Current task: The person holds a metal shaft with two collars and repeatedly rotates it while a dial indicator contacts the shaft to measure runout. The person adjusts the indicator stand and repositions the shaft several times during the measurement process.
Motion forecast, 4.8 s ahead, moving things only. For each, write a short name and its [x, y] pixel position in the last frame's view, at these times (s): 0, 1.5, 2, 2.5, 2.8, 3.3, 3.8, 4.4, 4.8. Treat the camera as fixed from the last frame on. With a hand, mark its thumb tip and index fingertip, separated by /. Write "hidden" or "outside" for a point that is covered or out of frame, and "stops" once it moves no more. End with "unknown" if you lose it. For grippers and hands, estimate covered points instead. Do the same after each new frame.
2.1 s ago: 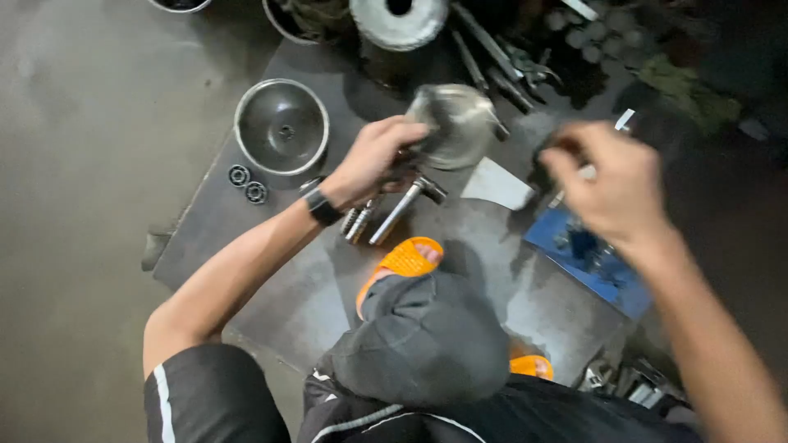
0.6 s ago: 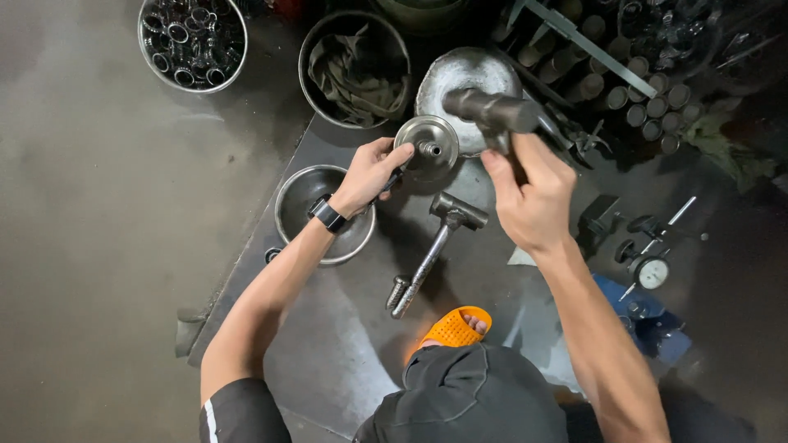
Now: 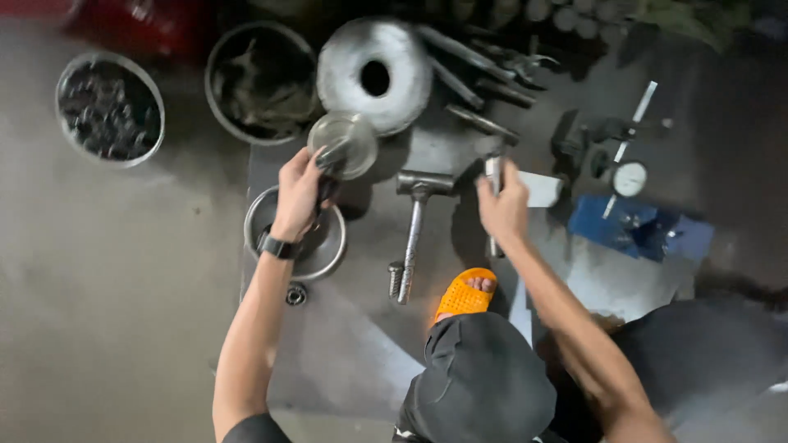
steel crankshaft with two round collars: [340, 149] [729, 267] [684, 248] [673, 241] [667, 239] [650, 238] [664, 239] [657, 239] [652, 240]
small steel hammer: [494, 178] [463, 171] stops
left hand: [325, 153]/[332, 160] [693, 269]/[690, 262] [649, 249]/[648, 246] [630, 236]/[629, 236] [610, 254]/[603, 249] [590, 273]/[579, 272] [588, 271]/[578, 271] [586, 269]/[577, 270] [581, 269]/[574, 271]
right hand: [484, 179]/[499, 161] [741, 277]/[765, 282] [701, 258]/[707, 252] [698, 254]/[706, 249] [730, 255]/[714, 237] [697, 241]/[688, 247] [708, 258]/[712, 232] [701, 263]/[705, 244] [700, 251]/[698, 250]

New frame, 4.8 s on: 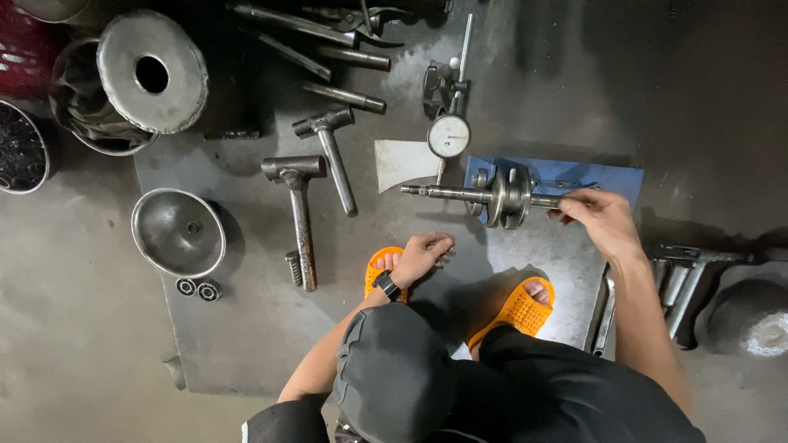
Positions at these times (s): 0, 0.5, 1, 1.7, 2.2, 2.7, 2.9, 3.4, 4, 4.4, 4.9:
dial indicator on magnetic stand: [449, 110] [449, 110] [449, 110] [449, 110] [449, 110] [449, 110] [449, 110] [449, 110] [446, 113] [420, 109] [417, 108]
left hand: [451, 239]/[453, 240] [450, 240]/[452, 241] [449, 239]/[452, 241] [448, 240]/[453, 243] [447, 240]/[453, 243] [439, 239]/[444, 234] [396, 161]/[394, 163] [366, 105]/[366, 99] [412, 108]/[426, 59] [393, 110]/[399, 53] [385, 109]/[392, 71]
right hand: [559, 204]/[560, 203] [565, 196]/[556, 208] [568, 201]/[558, 200] [568, 191]/[558, 200] [557, 220]/[561, 184] [558, 219]/[562, 191] [605, 190]/[590, 180] [618, 199]/[599, 200] [608, 200]/[592, 202] [600, 195]/[583, 195] [592, 193]/[575, 190]

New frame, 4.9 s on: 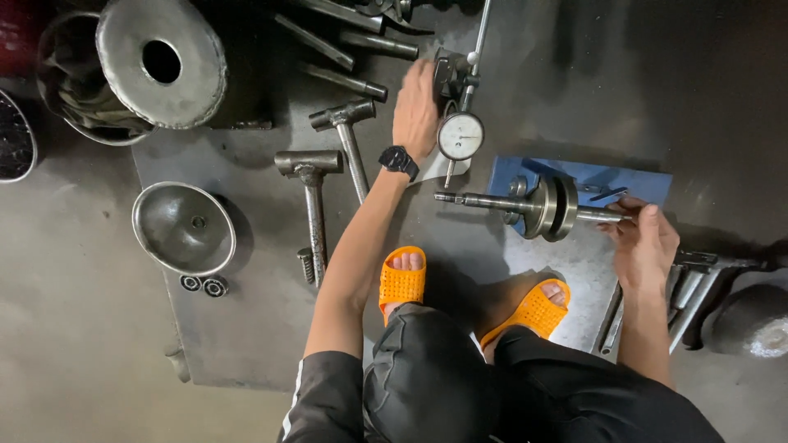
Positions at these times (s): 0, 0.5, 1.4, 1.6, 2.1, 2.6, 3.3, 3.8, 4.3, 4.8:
left hand: [417, 104]/[430, 63] [431, 102]/[432, 124] [466, 92]/[478, 94] [474, 84]/[476, 107] [428, 98]/[446, 91] [441, 115]/[434, 68] [452, 103]/[438, 41] [428, 99]/[445, 98] [439, 117]/[429, 106] [430, 107]/[438, 42]
right hand: [647, 208]/[624, 202] [651, 208]/[626, 203] [647, 207]/[622, 203] [649, 205]/[625, 202] [647, 207]/[614, 208] [621, 206]/[601, 216] [608, 209]/[600, 210] [608, 209]/[599, 205] [607, 209]/[598, 205] [609, 210]/[600, 214]

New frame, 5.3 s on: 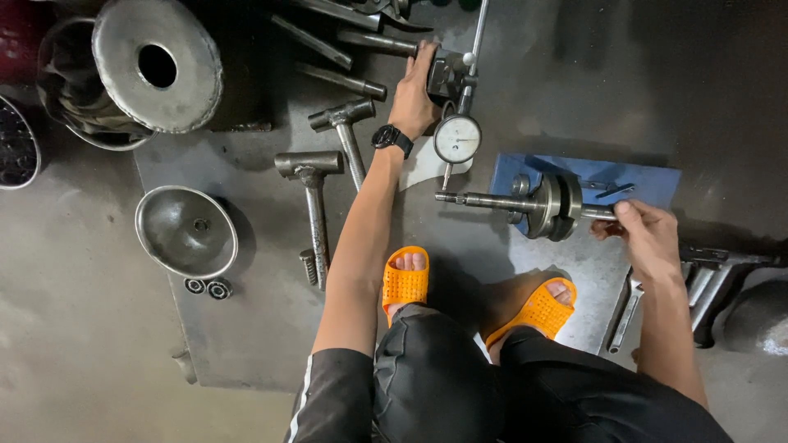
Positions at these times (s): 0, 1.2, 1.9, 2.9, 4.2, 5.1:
steel crankshaft with two round collars: [553, 207] [553, 207] [552, 207] [552, 207] [550, 208] outside
left hand: [442, 95]/[434, 44] [448, 97]/[433, 46] [443, 100]/[434, 46] [425, 102]/[431, 46] [463, 221]/[461, 206] outside
right hand: [613, 207]/[602, 218] [616, 216]/[604, 208] [612, 224]/[601, 206] [608, 227]/[608, 196] [597, 192]/[599, 181] [761, 353]/[779, 350]

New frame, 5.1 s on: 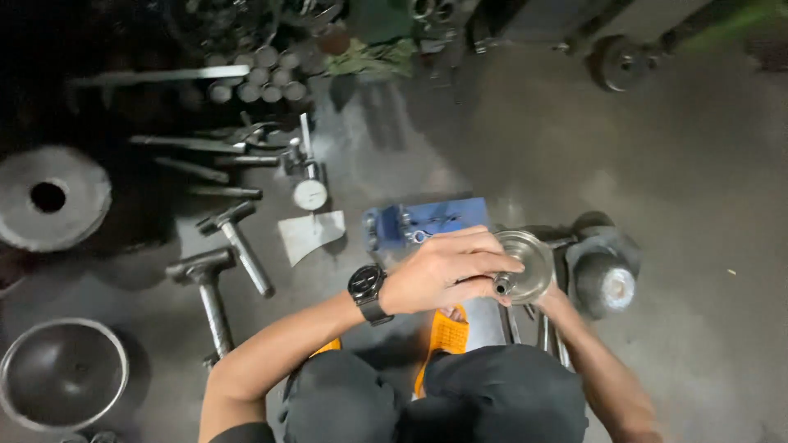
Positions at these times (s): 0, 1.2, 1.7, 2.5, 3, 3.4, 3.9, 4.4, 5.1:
steel crankshaft with two round collars: [520, 268] [507, 286] [512, 241] [414, 270] [404, 234] [393, 230] [389, 224] [395, 230] [396, 232]
left hand: [508, 293]/[518, 268] [546, 293]/[550, 270] [510, 265]/[494, 215] [438, 197]/[470, 266] [354, 259]/[351, 248] [365, 246]/[363, 239] [359, 239]/[358, 241] [360, 249]/[355, 245] [358, 277]/[363, 274]
right hand: [528, 260]/[533, 253] [576, 236]/[580, 244] [538, 233]/[542, 244] [434, 291]/[426, 276] [425, 245]/[427, 218] [405, 229]/[406, 215] [397, 219]/[397, 206] [432, 269]/[420, 241] [447, 217]/[445, 224]

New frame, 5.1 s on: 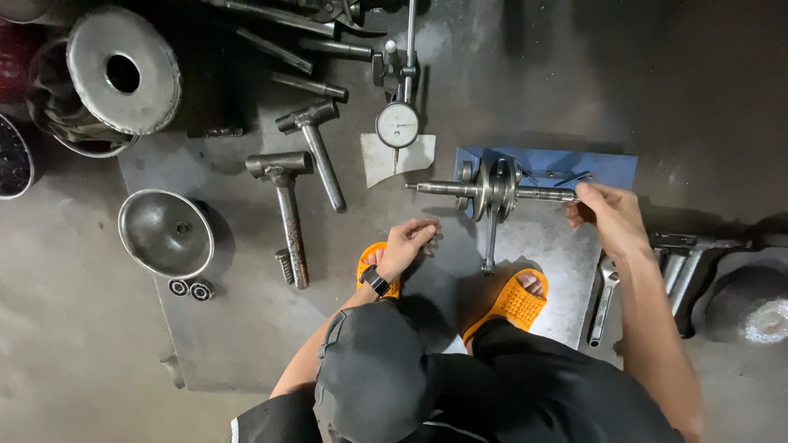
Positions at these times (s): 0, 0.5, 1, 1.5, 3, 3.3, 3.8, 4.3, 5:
dial indicator on magnetic stand: [396, 97] [396, 97] [396, 97] [396, 97] [402, 94] [445, 97] [448, 101] stops
left hand: [433, 229]/[440, 224] [433, 229]/[439, 224] [432, 229]/[439, 224] [431, 228]/[438, 224] [393, 57]/[399, 35] [439, 97]/[436, 36] [429, 90]/[430, 40] [443, 93]/[430, 42] [441, 92]/[426, 42]
right hand: [573, 190]/[566, 199] [575, 199]/[569, 198] [587, 193]/[575, 188] [575, 206]/[576, 192] [591, 190]/[576, 188] [587, 191]/[569, 193] [580, 199]/[570, 207] [579, 192]/[573, 209] [580, 199]/[574, 198]

